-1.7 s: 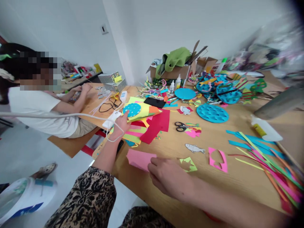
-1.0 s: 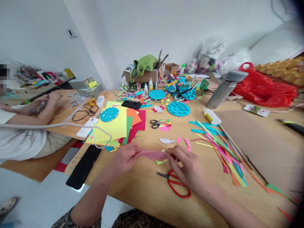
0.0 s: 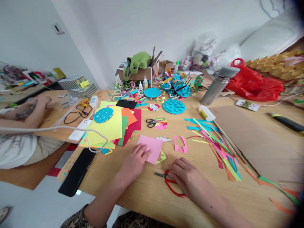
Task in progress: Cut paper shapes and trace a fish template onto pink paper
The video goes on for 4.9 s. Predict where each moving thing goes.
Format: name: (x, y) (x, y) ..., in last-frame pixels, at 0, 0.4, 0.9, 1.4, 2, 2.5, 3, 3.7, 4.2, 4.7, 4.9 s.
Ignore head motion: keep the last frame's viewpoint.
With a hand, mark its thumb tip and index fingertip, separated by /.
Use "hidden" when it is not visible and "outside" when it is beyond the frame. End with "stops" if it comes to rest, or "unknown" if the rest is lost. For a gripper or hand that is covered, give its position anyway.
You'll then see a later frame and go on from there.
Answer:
light pink paper sheet: (149, 149) (146, 142) (143, 134) (147, 134) (145, 135) (150, 145) (150, 150) (150, 151) (151, 153) (152, 150) (157, 152)
white paper fish template: (163, 139) (163, 139) (163, 139) (163, 139) (163, 139) (162, 139) (168, 132) (162, 142) (157, 142) (161, 146) (164, 139)
yellow-green paper scrap: (161, 157) (161, 157) (151, 156) (155, 157) (164, 148) hidden hidden hidden hidden hidden hidden
left hand: (143, 158)/(151, 151) (141, 149)/(146, 144) (136, 143)/(141, 138) (141, 142)/(145, 135) (140, 144)/(146, 136) (142, 155)/(149, 148) (143, 159)/(147, 148) (141, 156)/(147, 148) (146, 160)/(152, 158) (154, 164)/(159, 154) (151, 156)/(158, 146)
right hand: (171, 170)/(171, 176) (162, 167)/(156, 154) (151, 162)/(151, 153) (168, 150)/(165, 150) (167, 146)/(165, 146) (166, 140)/(167, 137) (171, 134)/(171, 131) (164, 143)/(165, 146) (159, 144)/(159, 145) (163, 147)/(165, 149) (165, 142)/(166, 144)

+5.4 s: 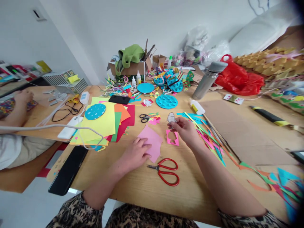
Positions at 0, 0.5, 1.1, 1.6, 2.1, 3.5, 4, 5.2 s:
light pink paper sheet: (150, 142) (147, 150) (153, 142) (151, 148) (149, 146) (154, 144) stops
white paper fish template: (171, 119) (178, 121) (175, 122) (174, 123) (155, 135) stops
left hand: (150, 155)/(152, 147) (163, 138)/(157, 141) (149, 136)/(147, 130) (149, 140)/(150, 132) (141, 131)/(147, 129) (152, 146)/(153, 139) stops
right hand: (169, 122)/(171, 124) (176, 122)/(177, 125) (174, 126)/(175, 128) (173, 127)/(174, 129) (159, 136)/(159, 138) (160, 139)/(157, 136) (163, 138)/(157, 137) (163, 138)/(157, 136)

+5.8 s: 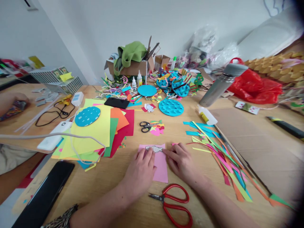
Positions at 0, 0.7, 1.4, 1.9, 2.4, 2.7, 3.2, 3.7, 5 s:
red-handled scissors: (171, 203) (171, 203) (171, 203) (171, 203) (182, 203) (208, 196) (180, 188) (181, 191) (181, 191)
left hand: (155, 166)/(155, 153) (155, 166)/(155, 153) (155, 166)/(155, 153) (154, 165)/(156, 154) (153, 165)/(155, 154) (155, 166)/(155, 153) (154, 165)/(154, 154) (148, 161)/(153, 152) (155, 164)/(154, 154)
right hand: (168, 155)/(161, 151) (168, 155)/(161, 151) (187, 140)/(183, 135) (204, 186)/(202, 186) (193, 206)/(188, 208) (217, 203)/(214, 203) (189, 195)/(186, 195) (226, 197)/(219, 192) (175, 126)/(174, 120)

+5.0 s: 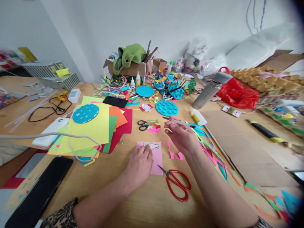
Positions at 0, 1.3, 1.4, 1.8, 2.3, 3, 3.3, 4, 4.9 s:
light pink paper sheet: (153, 158) (153, 158) (153, 158) (153, 158) (151, 157) (144, 157) (144, 156) (144, 157) (131, 149)
white paper fish template: (152, 146) (152, 146) (152, 146) (152, 146) (151, 146) (150, 146) (150, 147) (149, 147) (163, 176)
red-handled scissors: (175, 182) (175, 182) (175, 182) (175, 182) (175, 182) (175, 182) (175, 182) (175, 182) (185, 187)
gray pen: (175, 121) (165, 125) (169, 124) (170, 137) (165, 149) (160, 146) (159, 147) (160, 144) (174, 179)
left hand: (151, 159)/(151, 150) (153, 161)/(152, 150) (154, 161)/(152, 150) (153, 161)/(151, 150) (155, 165)/(152, 150) (158, 173)/(152, 157) (158, 173)/(152, 157) (161, 174)/(152, 157) (145, 161)/(142, 148)
right hand: (172, 124)/(171, 119) (168, 123)/(164, 125) (172, 121)/(169, 123) (163, 136)/(160, 134) (161, 148)/(156, 145) (155, 149)/(153, 145) (157, 147)/(151, 145) (157, 150)/(155, 146) (165, 180)/(165, 181)

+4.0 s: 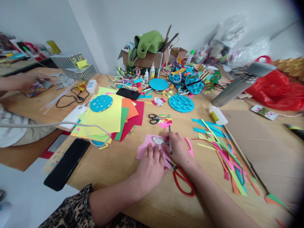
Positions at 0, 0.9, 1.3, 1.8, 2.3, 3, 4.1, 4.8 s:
light pink paper sheet: (152, 149) (141, 140) (147, 148) (152, 151) (153, 148) (151, 143) stops
white paper fish template: (159, 141) (170, 169) (198, 169) (190, 154) (181, 140) (150, 155) (152, 153) (153, 152)
red-handled scissors: (180, 177) (192, 182) (198, 184) (210, 174) stops
gray pen: (170, 139) (182, 174) (210, 178) (202, 162) (201, 146) (162, 150) (169, 153) (175, 150)
left hand: (168, 167)/(161, 150) (154, 153)/(151, 140) (143, 163)/(152, 166) (150, 164)/(155, 150) (145, 145)/(158, 149) (149, 150)/(152, 149) (150, 156)/(153, 152) (151, 154)/(154, 151)
right hand: (166, 144)/(164, 140) (172, 173)/(172, 174) (194, 173)/(196, 172) (187, 158)/(188, 157) (186, 143)/(185, 140) (157, 152)/(153, 149) (164, 152)/(159, 151) (168, 147)/(164, 147)

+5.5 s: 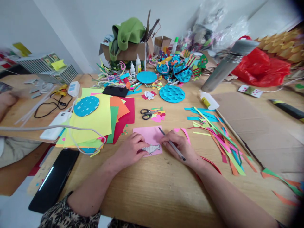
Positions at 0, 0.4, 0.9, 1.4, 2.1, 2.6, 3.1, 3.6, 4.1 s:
left hand: (148, 152)/(151, 148) (148, 152)/(150, 148) (150, 154)/(152, 155) (158, 165)/(154, 150) (161, 167)/(155, 152) (155, 163)/(155, 153) (142, 161)/(153, 155) (143, 162)/(153, 154) (150, 162)/(154, 153)

